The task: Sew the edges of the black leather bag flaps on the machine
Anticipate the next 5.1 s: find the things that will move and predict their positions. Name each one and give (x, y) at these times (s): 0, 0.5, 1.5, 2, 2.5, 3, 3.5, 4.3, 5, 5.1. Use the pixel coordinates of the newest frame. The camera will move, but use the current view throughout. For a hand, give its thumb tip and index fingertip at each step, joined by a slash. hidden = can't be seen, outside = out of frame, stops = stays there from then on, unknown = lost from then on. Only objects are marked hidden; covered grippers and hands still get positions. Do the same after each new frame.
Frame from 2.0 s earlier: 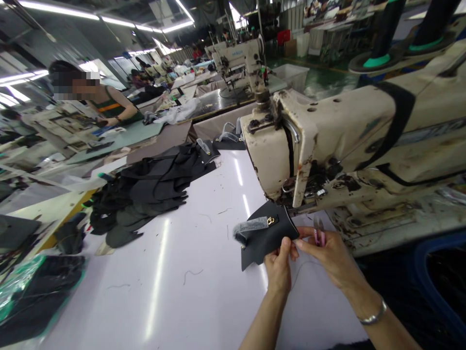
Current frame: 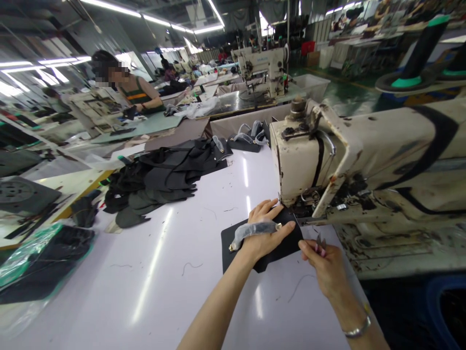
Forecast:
black leather flap with wrapped handle: (261, 242) (256, 241) (265, 233) (262, 226) (262, 222) (260, 222) (254, 229) (289, 271) (310, 271) (304, 274)
pink thread snips: (320, 246) (319, 244) (314, 236) (310, 229) (309, 227) (303, 225) (301, 224) (310, 227) (312, 233) (311, 234)
left hand: (293, 223)/(288, 211) (292, 217)/(284, 218) (292, 218)/(291, 212) (292, 217)/(294, 213) (287, 215)/(287, 215) (286, 215)/(286, 211) (285, 212)/(283, 210) (285, 217)/(287, 221) (307, 261)/(299, 239) (296, 290)/(293, 271)
right hand: (299, 242)/(304, 258) (298, 239)/(301, 255) (293, 230)/(298, 247) (291, 219)/(295, 236) (290, 216)/(292, 232) (286, 215)/(285, 231) (284, 213)/(281, 226) (289, 218)/(294, 234) (291, 244)/(293, 244) (291, 245)/(292, 246)

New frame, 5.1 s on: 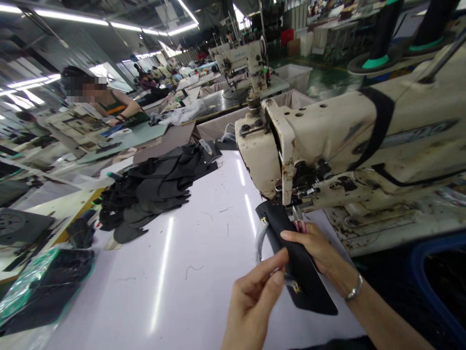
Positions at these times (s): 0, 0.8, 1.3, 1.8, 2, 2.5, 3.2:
black leather flap with wrapped handle: (295, 259) (293, 263) (293, 259) (292, 260) (293, 261) (292, 247) (284, 235)
pink thread snips: (299, 222) (307, 230) (312, 236) (318, 232) (319, 230) (314, 218) (302, 209)
left hand: (283, 274)/(281, 258) (291, 246)/(294, 241) (291, 243)/(294, 243) (277, 219)/(285, 221) (275, 218)/(285, 220) (271, 208)/(278, 205) (274, 203)/(278, 202)
right hand: (280, 234)/(282, 235) (284, 239)/(287, 236) (289, 242)/(289, 242) (294, 235)/(295, 242) (293, 235)/(295, 241) (289, 223)/(293, 228) (284, 210)/(290, 219)

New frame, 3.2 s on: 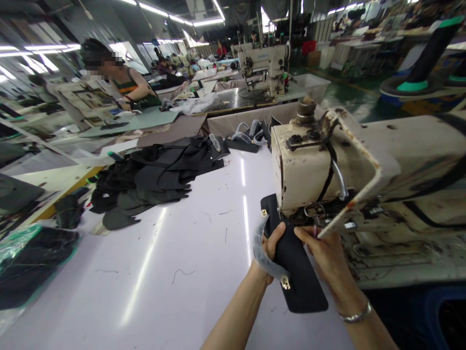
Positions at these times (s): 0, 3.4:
black leather flap with wrapped handle: (293, 257) (269, 231)
right hand: (295, 228)/(300, 240) (288, 222)/(288, 230)

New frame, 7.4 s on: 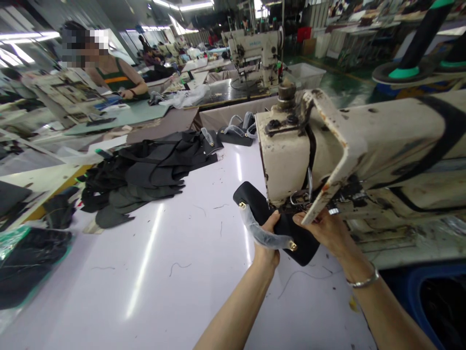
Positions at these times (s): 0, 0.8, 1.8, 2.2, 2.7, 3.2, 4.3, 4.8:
black leather flap with wrapped handle: (275, 225) (273, 219) (267, 207) (265, 202) (263, 197) (259, 194) (241, 222) (246, 234)
pink thread snips: (315, 221) (312, 222) (305, 230) (304, 231) (301, 228) (292, 224) (297, 227) (302, 230)
left hand: (281, 210)/(279, 209) (280, 206)/(276, 199) (270, 190)/(269, 186) (270, 190)/(270, 188) (268, 187)/(269, 184) (264, 185)/(263, 178) (250, 216)/(246, 214) (271, 251)/(269, 267)
right hand: (295, 217)/(303, 228) (289, 220)/(289, 226) (284, 226)/(286, 239) (280, 223)/(283, 238) (280, 217)/(284, 233) (276, 212)/(287, 236) (277, 217)/(289, 235) (282, 223)/(293, 240)

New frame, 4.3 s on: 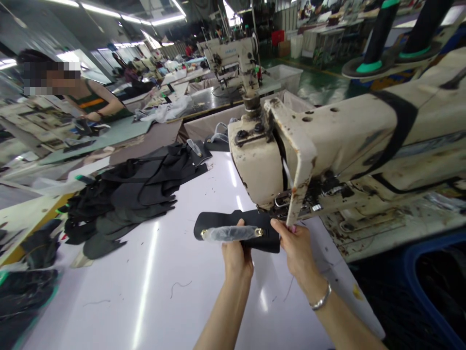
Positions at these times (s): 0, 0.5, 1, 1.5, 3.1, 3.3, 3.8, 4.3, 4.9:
black leather flap with wrapped handle: (237, 230) (243, 242) (240, 247) (240, 243) (242, 240) (244, 238) (240, 229) (236, 232) (239, 256)
left hand: (245, 222)/(242, 221) (270, 255)/(270, 271) (265, 239)/(264, 220) (264, 228)/(264, 216) (279, 218)/(276, 210) (279, 217)/(282, 210) (275, 219)/(271, 219) (274, 213)/(272, 216) (272, 211)/(270, 211)
right hand: (272, 219)/(286, 236) (278, 224)/(291, 240) (277, 225)/(295, 237) (276, 222)/(294, 230) (279, 224)/(277, 238) (277, 221)/(276, 234) (274, 214)/(275, 230) (269, 212)/(268, 228) (269, 213)/(269, 229)

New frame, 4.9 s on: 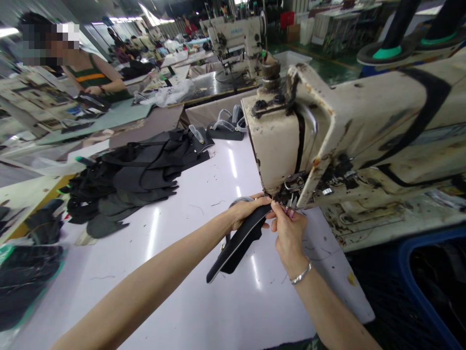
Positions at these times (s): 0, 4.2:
black leather flap with wrapped handle: (240, 240) outside
left hand: (275, 199)/(272, 200) (316, 268)/(319, 254)
right hand: (272, 201)/(271, 216) outside

